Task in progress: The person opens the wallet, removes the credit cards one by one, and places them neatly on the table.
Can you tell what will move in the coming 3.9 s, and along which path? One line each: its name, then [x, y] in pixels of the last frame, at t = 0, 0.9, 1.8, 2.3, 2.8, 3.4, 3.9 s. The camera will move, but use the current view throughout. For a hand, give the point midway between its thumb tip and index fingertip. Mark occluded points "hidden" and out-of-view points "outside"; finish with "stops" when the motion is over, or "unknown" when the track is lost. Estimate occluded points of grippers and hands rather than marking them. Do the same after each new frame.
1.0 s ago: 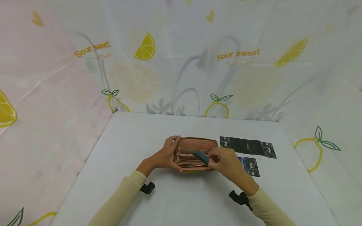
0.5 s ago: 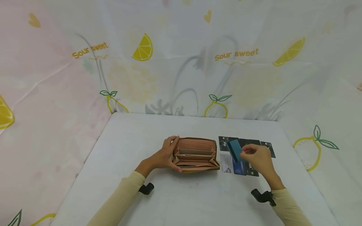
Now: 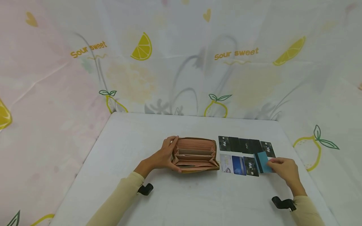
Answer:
teal card with dark stripe: [262, 162] [262, 167] stops
right hand: [266, 163] [265, 170] [215, 151] [183, 167] [180, 169] [180, 167] [182, 164]

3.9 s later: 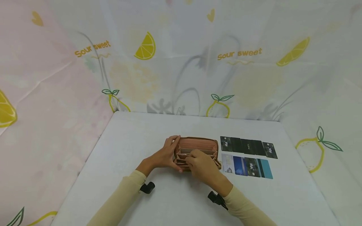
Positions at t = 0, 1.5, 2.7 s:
plain black card: hidden [266, 161] [277, 173]
right hand: [184, 163] [269, 161] [278, 173]

